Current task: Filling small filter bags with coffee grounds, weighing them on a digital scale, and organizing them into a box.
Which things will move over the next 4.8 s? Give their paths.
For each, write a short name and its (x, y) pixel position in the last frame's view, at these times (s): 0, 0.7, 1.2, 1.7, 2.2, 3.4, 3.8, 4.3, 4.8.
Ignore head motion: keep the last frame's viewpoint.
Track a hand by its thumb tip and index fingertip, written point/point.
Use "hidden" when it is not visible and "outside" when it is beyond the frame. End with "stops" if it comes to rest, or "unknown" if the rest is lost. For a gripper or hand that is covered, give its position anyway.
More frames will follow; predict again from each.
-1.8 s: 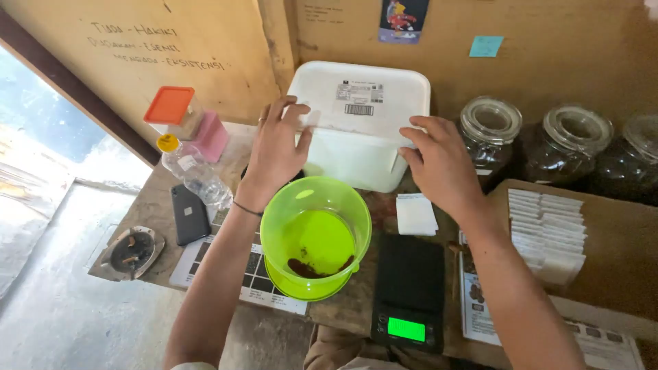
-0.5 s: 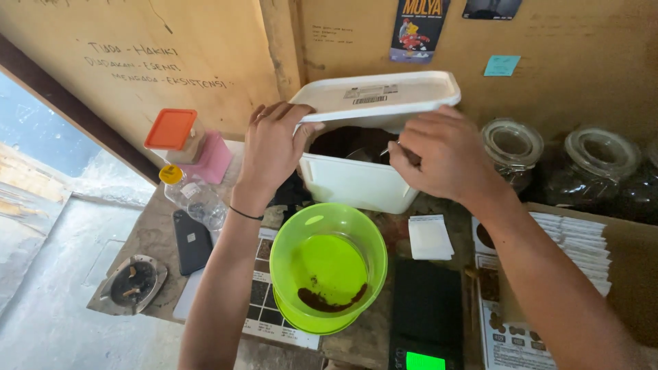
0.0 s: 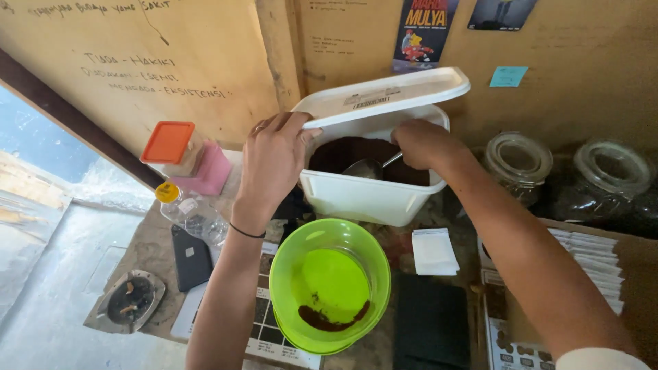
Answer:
white plastic tub lid with barcode label: (378, 99) (377, 96) (375, 95) (379, 94) (383, 88) (382, 102) (349, 118) (375, 111) (384, 116)
large metal scoop: (365, 170) (354, 167) (381, 137) (340, 157) (357, 149) (334, 253) (337, 229) (359, 159) (361, 172)
left hand: (313, 130)/(311, 119) (322, 129)/(312, 122) (316, 129)/(309, 123) (313, 129)/(307, 122) (310, 125)/(308, 117) (310, 139)/(300, 136) (307, 139)/(300, 134) (310, 141)/(297, 137) (321, 151)/(309, 141)
right hand: (404, 151)/(406, 151) (379, 157)/(382, 154) (410, 124)/(411, 128) (373, 154)/(377, 159) (393, 139)/(393, 142) (379, 245)/(370, 242) (396, 224)/(395, 214) (399, 155)/(400, 149) (397, 168)/(383, 170)

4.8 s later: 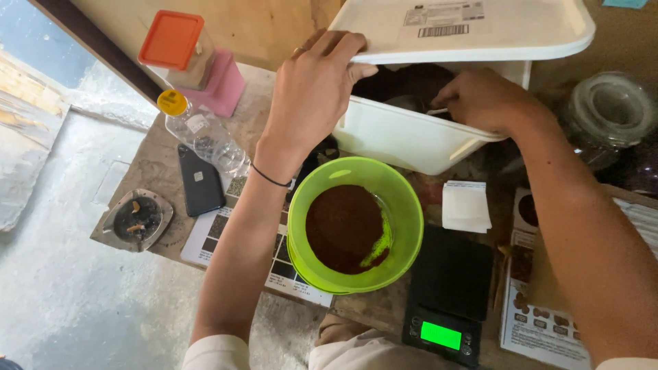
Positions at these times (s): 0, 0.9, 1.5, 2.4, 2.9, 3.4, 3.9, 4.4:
white plastic tub lid with barcode label: (461, 27) (434, 60) (431, 63) (440, 66) stops
white paper filter bag: (465, 207) (465, 207) (465, 207) (465, 207) (465, 207) (477, 199) (478, 199) (472, 203)
left hand: (374, 67)/(359, 51) (372, 103)/(362, 78) (363, 107)/(364, 78) (483, 249)/(488, 205) (495, 277)/(502, 250) (475, 216)/(474, 179) (475, 204)/(478, 183) (464, 200)/(472, 185)
right hand: (456, 103)/(434, 105) (483, 148)/(491, 94) (482, 145)/(491, 97) (510, 245)/(523, 275) (511, 227)/(521, 206) (480, 214)/(493, 201) (483, 213)/(493, 200) (483, 213)/(498, 199)

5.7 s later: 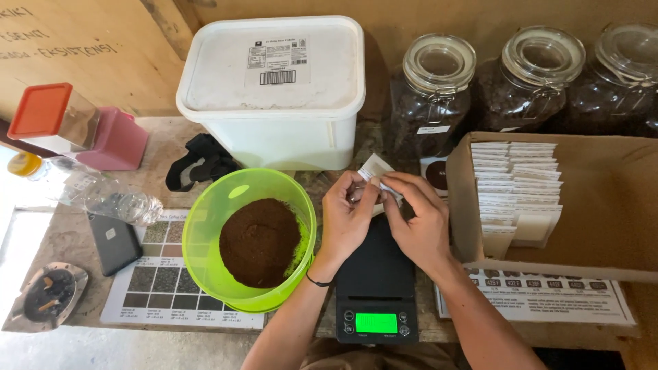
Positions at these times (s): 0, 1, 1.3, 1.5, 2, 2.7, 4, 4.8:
white paper filter bag: (376, 186) (372, 181) (371, 181) (371, 181) (373, 184) (371, 187) (385, 186) (394, 211)
left hand: (374, 182)/(375, 186) (389, 188)/(389, 188) (387, 188)/(387, 188) (386, 187)/(388, 189) (384, 186)/(387, 190) (383, 188)/(383, 195) (383, 201)/(380, 202) (392, 218)/(397, 180)
right hand: (387, 190)/(381, 178) (397, 191)/(388, 180) (395, 190)/(386, 180) (395, 190)/(386, 179) (394, 190)/(385, 178) (391, 199)/(387, 181) (401, 201)/(387, 194) (409, 202)/(401, 214)

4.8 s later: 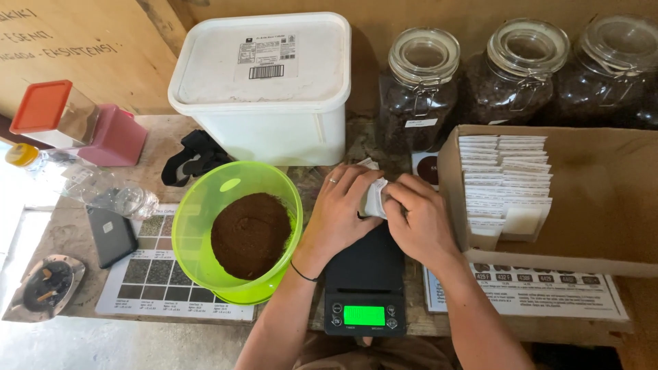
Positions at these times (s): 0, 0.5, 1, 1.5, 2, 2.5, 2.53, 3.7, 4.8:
white paper filter bag: (374, 198) (372, 188) (376, 192) (379, 193) (380, 193) (383, 200) (383, 200) (362, 195) (205, 336)
small gold spoon: hidden hidden hidden hidden hidden (413, 236) (414, 235) (421, 228) (250, 227)
left hand: (379, 210)/(382, 171) (369, 203)/(373, 162) (373, 204)/(379, 169) (378, 204)/(379, 173) (388, 208)/(376, 174) (390, 214)/(381, 182) (389, 213)/(380, 182) (381, 207)/(358, 178) (230, 345)/(198, 317)
right hand: (395, 193)/(386, 205) (371, 200)/(385, 205) (366, 202)/(386, 193) (370, 200)/(390, 205) (410, 225)/(407, 206) (416, 263)/(421, 255) (414, 259)/(420, 251) (421, 244)/(429, 243) (250, 224)/(251, 223)

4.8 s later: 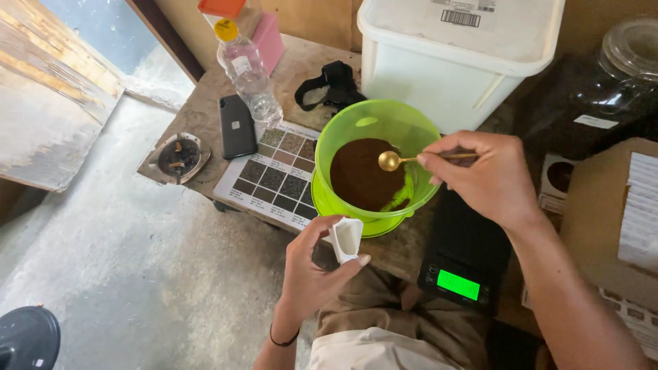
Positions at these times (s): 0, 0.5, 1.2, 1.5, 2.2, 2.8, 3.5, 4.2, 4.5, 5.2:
white paper filter bag: (345, 239) (317, 218) (312, 198) (313, 185) (326, 166) (315, 176) stops
small gold spoon: (419, 158) (380, 140) (372, 151) (380, 137) (353, 153) (361, 149) (365, 141) (380, 142) (385, 143) (347, 157)
left hand: (365, 256)/(344, 222) (341, 233)/(319, 204) (337, 214)/(312, 187) (339, 199)/(308, 171) (350, 178)/(318, 153) (340, 189)/(307, 163) (347, 184)/(315, 157) (344, 190)/(314, 163) stops
right hand: (422, 156)/(422, 155) (391, 124)/(387, 126) (373, 132)/(368, 149) (403, 104)/(390, 120) (401, 140)/(357, 144) (369, 130)/(362, 141) (392, 114)/(374, 126) (394, 129)/(387, 142) (406, 112)/(395, 125) (402, 151)/(361, 148)

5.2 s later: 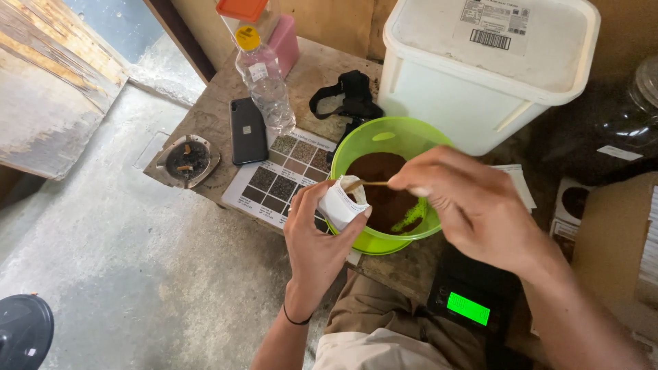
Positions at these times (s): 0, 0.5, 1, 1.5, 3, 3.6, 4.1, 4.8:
white paper filter bag: (344, 202) (336, 211) (335, 224) (352, 239) (531, 255) (530, 259) (530, 259) (537, 263)
small gold spoon: (373, 184) (399, 188) (392, 215) (396, 225) (418, 225) stops
left hand: (365, 211)/(336, 186) (363, 220)/(327, 192) (360, 232)/(326, 206) (376, 247)/(342, 220) (487, 259)/(496, 230) (477, 249)/(487, 226) (478, 248)/(485, 227) (513, 269)/(511, 241)
right hand: (436, 186)/(395, 183) (400, 172)/(397, 178) (395, 212)/(394, 216) (402, 218)/(402, 226) (541, 257)/(556, 241) (566, 271)/(557, 260) (565, 272)/(551, 272) (561, 270)/(557, 263)

